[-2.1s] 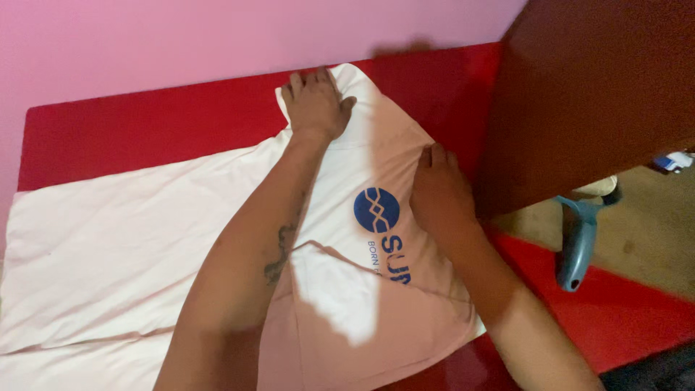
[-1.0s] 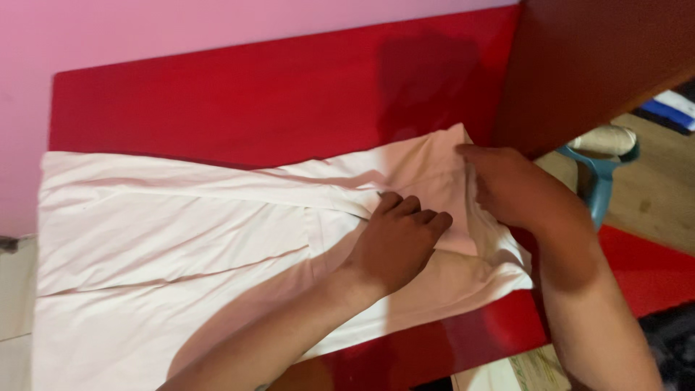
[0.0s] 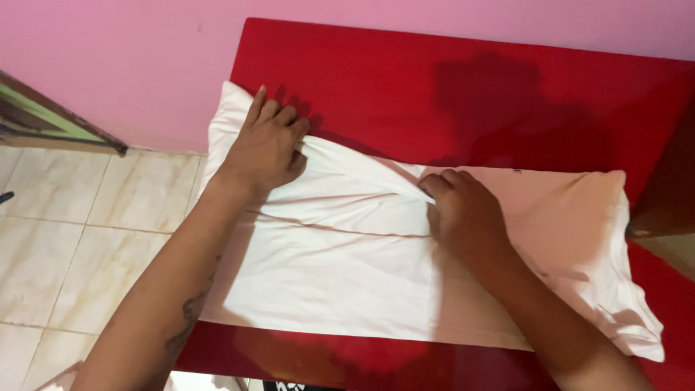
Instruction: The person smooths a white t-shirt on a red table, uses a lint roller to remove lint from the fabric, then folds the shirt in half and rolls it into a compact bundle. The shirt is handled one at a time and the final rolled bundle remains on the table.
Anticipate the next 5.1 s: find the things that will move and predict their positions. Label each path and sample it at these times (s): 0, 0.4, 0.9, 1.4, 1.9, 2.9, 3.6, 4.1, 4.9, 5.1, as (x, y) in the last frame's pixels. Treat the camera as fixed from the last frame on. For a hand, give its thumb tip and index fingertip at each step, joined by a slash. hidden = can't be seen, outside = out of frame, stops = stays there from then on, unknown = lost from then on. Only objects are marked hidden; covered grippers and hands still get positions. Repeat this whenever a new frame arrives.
white t-shirt: (407, 250) (389, 249) (373, 252) (354, 261) (342, 259) (336, 266) (345, 263) (340, 262) stops
left hand: (295, 156)/(308, 127) (192, 181)/(195, 155) (148, 198)/(148, 184) (171, 196)/(182, 160) (168, 188)/(158, 169) (132, 192)/(141, 203) (141, 166)/(152, 168) (167, 169)/(166, 179) (166, 191)/(179, 173) (158, 188)/(174, 173)
right hand: (430, 206)/(424, 185) (428, 229)/(423, 222) (434, 230)/(429, 221) (265, 272)/(263, 249) (213, 253)/(214, 249) (206, 267)/(211, 264) (207, 271)/(212, 270) (207, 272)/(208, 266) (204, 269)/(204, 265) (209, 265)/(208, 265)

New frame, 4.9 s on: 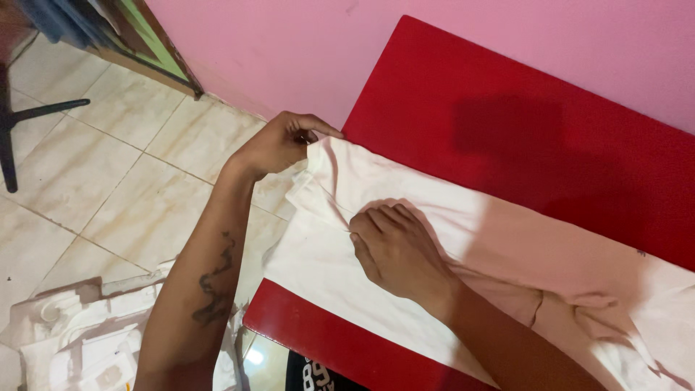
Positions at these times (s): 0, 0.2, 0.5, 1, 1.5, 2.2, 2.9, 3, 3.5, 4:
left hand: (319, 150)/(340, 137) (314, 144)/(338, 136) (326, 141)/(348, 125) (324, 140)/(349, 132) (334, 149)/(344, 137) (330, 135)/(353, 136) (332, 132)/(321, 110) (330, 120)/(322, 101) (319, 147)/(333, 137) (318, 154)/(323, 151)
right hand: (356, 235)/(358, 231) (364, 233)/(366, 233) (363, 232)/(365, 232) (366, 226)/(368, 224) (367, 227)/(369, 228) (363, 241)/(367, 238) (356, 246)/(357, 238) (356, 248)/(357, 239) (323, 224)/(331, 194) (350, 163)/(353, 169)

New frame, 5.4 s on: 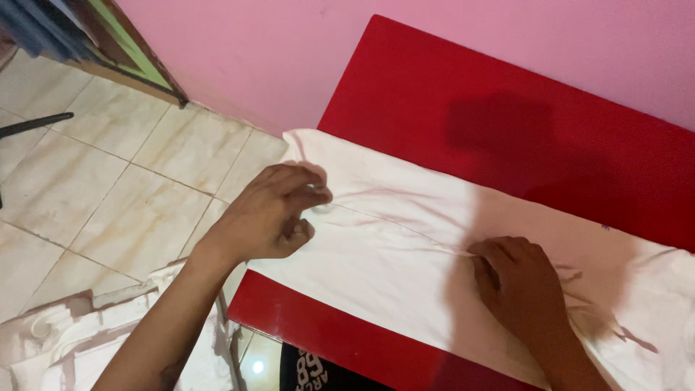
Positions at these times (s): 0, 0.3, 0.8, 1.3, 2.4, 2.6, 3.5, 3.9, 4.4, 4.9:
white t-shirt: (462, 266) (463, 260) (473, 258) (480, 260) (491, 277) (487, 275) (531, 270) (520, 271) (521, 282) (495, 260)
left hand: (299, 224)/(320, 203) (296, 202)/(312, 185) (379, 216)/(388, 172) (415, 239)/(425, 192) (593, 265)/(590, 205) (593, 278)/(593, 204) outside (661, 199)/(651, 189) (670, 204)/(671, 185) (672, 281)/(684, 218)
right hand: (477, 264)/(474, 251) (478, 268)/(475, 254) (497, 275)/(500, 257) (590, 307)/(606, 282) outside outside outside outside outside (653, 237)/(688, 204)

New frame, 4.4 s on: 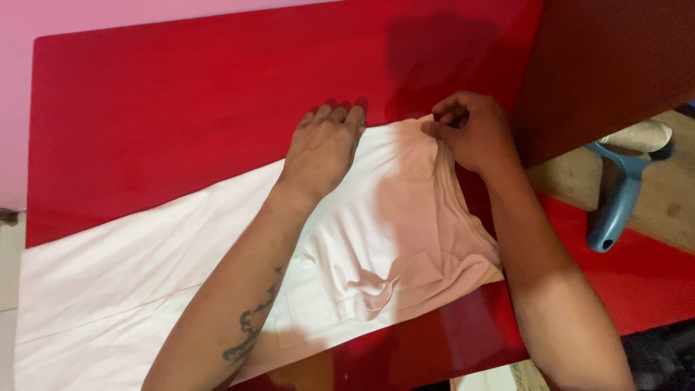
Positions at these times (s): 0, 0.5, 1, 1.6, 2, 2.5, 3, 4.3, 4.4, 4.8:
white t-shirt: (299, 266) (258, 262) stops
left hand: (361, 125)/(357, 104) (397, 195)/(378, 130) (315, 205)/(310, 165) (291, 207)/(286, 170) (81, 221)/(68, 200) (59, 231)/(49, 216) outside (264, 232)/(248, 177) (270, 241)/(254, 176) (336, 180)/(337, 143)
right hand: (425, 126)/(436, 115) (375, 158)/(393, 107) (372, 154)/(397, 104) (374, 157)/(405, 109) (263, 195)/(268, 148) (234, 210)/(250, 155) (183, 250)/(198, 185) (306, 222)/(312, 171) (315, 229)/(322, 175) (396, 176)/(415, 131)

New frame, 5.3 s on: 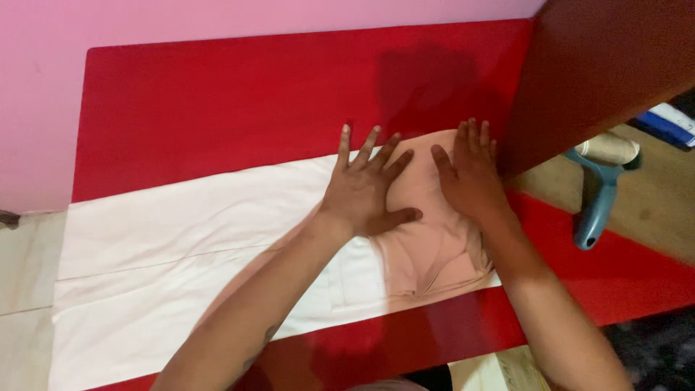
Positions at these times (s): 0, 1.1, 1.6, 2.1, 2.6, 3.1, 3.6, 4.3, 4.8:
white t-shirt: (288, 248) (295, 248) (296, 241) (300, 235) (305, 236) (308, 246) (306, 245) (306, 238) (306, 238)
left hand: (418, 214)/(409, 153) (459, 273)/(451, 252) (398, 280)/(400, 273) (389, 284)/(390, 280) (394, 296)/(389, 277) (363, 173)/(359, 169) (343, 167)/(332, 152) (359, 271)/(335, 272) (332, 281)/(319, 255)
right hand: (436, 152)/(465, 122) (490, 265)/(477, 230) (496, 274)/(472, 243) (499, 286)/(494, 265) (489, 264)/(481, 249) (466, 152)/(453, 135) (455, 137)/(455, 137) (340, 220)/(331, 182) (331, 234)/(333, 178)

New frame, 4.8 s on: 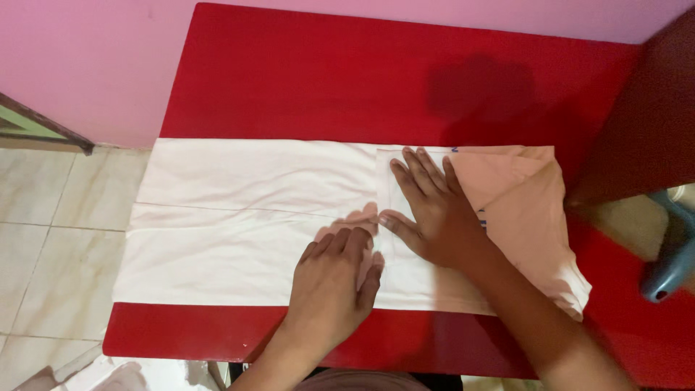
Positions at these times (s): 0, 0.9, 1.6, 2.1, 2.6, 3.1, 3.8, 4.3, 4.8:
white t-shirt: (353, 220) (353, 220) (353, 220) (353, 220) (358, 209) (356, 209) (362, 207) stops
blue-handled lint roller: (679, 234) (679, 234) outside (601, 139) (620, 70) (601, 73) (593, 88) (590, 91) (593, 76)
left hand: (380, 263)/(372, 234) (436, 258)/(445, 182) (474, 201)/(474, 149) (499, 175)/(499, 137) (530, 134)/(523, 123) (530, 129)/(513, 123) (508, 175)/(508, 130) (505, 177)/(515, 136) (500, 177)/(496, 128)
right hand: (382, 218)/(395, 163) (507, 188)/(533, 157) outside (560, 177)/(588, 144) (578, 120)/(607, 114) (575, 128)/(598, 121) (582, 89)/(614, 89) (568, 93)/(605, 97) (577, 78)/(621, 79)

